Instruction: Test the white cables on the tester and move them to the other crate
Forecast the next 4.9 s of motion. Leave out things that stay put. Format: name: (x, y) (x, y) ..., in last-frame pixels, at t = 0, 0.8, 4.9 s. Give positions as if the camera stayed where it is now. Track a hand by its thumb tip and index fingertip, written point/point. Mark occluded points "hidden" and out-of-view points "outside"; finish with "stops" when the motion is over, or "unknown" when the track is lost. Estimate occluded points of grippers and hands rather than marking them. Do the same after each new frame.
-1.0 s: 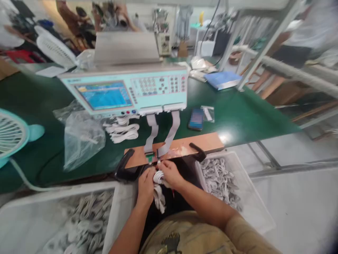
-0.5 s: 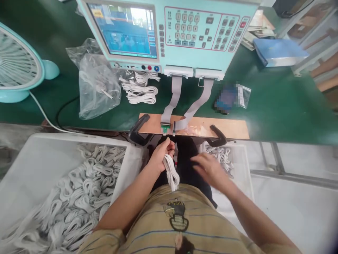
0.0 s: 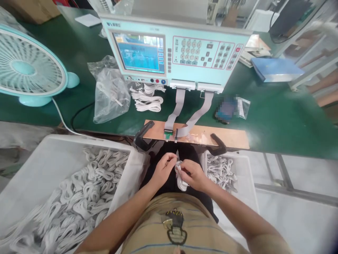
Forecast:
coiled white cable: (181, 179) (175, 159) (168, 156)
left hand: (177, 160)/(179, 160) (171, 151)/(171, 156) (107, 162)/(115, 161)
right hand: (180, 171)/(179, 172) (175, 145)/(173, 148) (173, 144)/(171, 148)

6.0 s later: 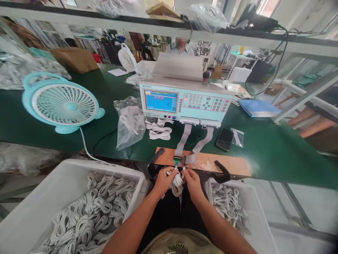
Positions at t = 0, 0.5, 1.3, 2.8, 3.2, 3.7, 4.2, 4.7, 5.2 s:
coiled white cable: (176, 189) (176, 189) (176, 191) (192, 191) (188, 202) (180, 208) (180, 205) (187, 210) (185, 187)
coiled white cable: hidden hidden hidden (177, 213) (179, 209) (179, 213) (178, 217) (177, 212) (175, 196)
left hand: (178, 170)/(177, 174) (178, 170)/(177, 174) (178, 169)/(176, 175) (189, 190)/(187, 192) (186, 186)/(187, 192) (184, 186)/(183, 193) (184, 186)/(183, 193) (186, 196)/(184, 204) (181, 177)/(182, 179)
right hand: (184, 169)/(182, 175) (184, 170)/(183, 175) (183, 170)/(182, 175) (193, 195)/(193, 188) (196, 191)/(191, 189) (188, 211)/(183, 210) (186, 204)/(186, 207) (191, 202)/(189, 205) (186, 174)/(184, 177)

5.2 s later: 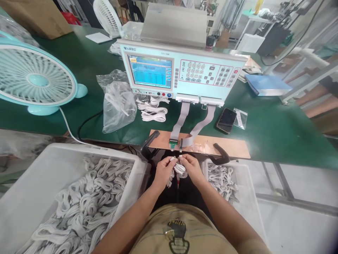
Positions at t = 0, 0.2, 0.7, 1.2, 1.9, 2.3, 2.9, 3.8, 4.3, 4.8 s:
coiled white cable: (170, 179) (168, 177) (163, 167) (167, 166) (169, 171) (167, 170) (169, 170) (183, 183) (187, 174) (180, 183)
left hand: (176, 160)/(178, 163) (175, 158)/(176, 159) (170, 157)/(170, 164) (173, 155)/(172, 162) (173, 154)/(171, 161) (174, 150)/(173, 158) (173, 149)/(171, 158) (179, 161)/(181, 163) (181, 185)/(176, 189) (179, 178)/(180, 178)
right hand: (181, 157)/(180, 160) (181, 155)/(180, 158) (180, 152)/(179, 155) (180, 153)/(178, 155) (180, 152)/(177, 153) (179, 153)/(176, 153) (180, 152)/(177, 153) (182, 181)/(178, 187) (185, 176)/(185, 174) (185, 178)/(181, 171)

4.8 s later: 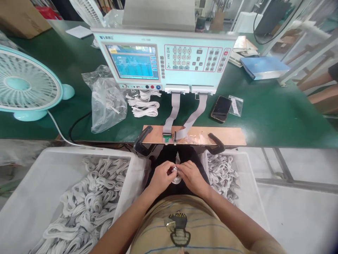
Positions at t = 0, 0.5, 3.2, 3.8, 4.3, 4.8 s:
coiled white cable: (176, 176) (174, 161) (169, 158) (172, 159) hidden hidden
coiled white cable: hidden hidden hidden (161, 168) (175, 185) (178, 196)
coiled white cable: hidden hidden hidden (153, 168) (166, 184) (168, 190)
left hand: (175, 171)/(176, 171) (171, 154)/(169, 151) unknown
right hand: (180, 171)/(177, 165) (175, 153)/(174, 155) (171, 146)/(171, 147) (172, 146)/(174, 153) (196, 180)/(192, 175) (181, 187)/(178, 188)

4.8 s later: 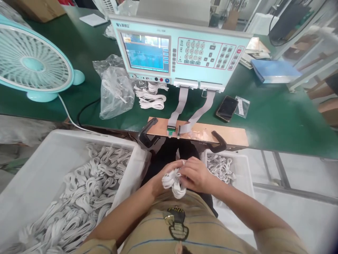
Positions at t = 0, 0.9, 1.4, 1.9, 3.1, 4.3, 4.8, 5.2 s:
coiled white cable: (178, 186) (173, 154) (172, 151) (174, 152) (173, 150) (186, 165) hidden hidden
coiled white cable: (168, 180) (161, 171) (158, 168) (154, 167) (168, 166) (171, 176) (169, 190) (167, 181)
left hand: (185, 163)/(186, 165) (173, 146)/(173, 148) (171, 144)/(168, 150) (169, 142)/(170, 148) (171, 139)/(171, 146) (174, 147)/(176, 153) unknown
right hand: (182, 176)/(179, 177) (179, 144)/(177, 146) (178, 142)/(177, 146) (177, 140)/(177, 145) (177, 139)/(174, 142) (187, 152)/(188, 158) (173, 189)/(172, 192) (171, 181)/(172, 179)

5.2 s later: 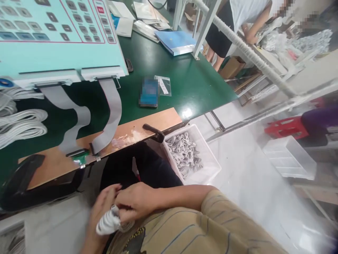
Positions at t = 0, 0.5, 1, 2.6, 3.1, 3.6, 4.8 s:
coiled white cable: (110, 222) (117, 189) (102, 181) (92, 181) (93, 181) (94, 180) (99, 188)
bunch of coiled white cables: hidden hidden hidden hidden outside hidden (72, 211)
left hand: (116, 193)/(123, 188) (112, 183)/(111, 186) (92, 175)/(97, 173) outside outside unknown
right hand: (117, 216)/(119, 211) (112, 173)/(113, 176) (97, 166)/(99, 169) (87, 168)/(94, 165) unknown

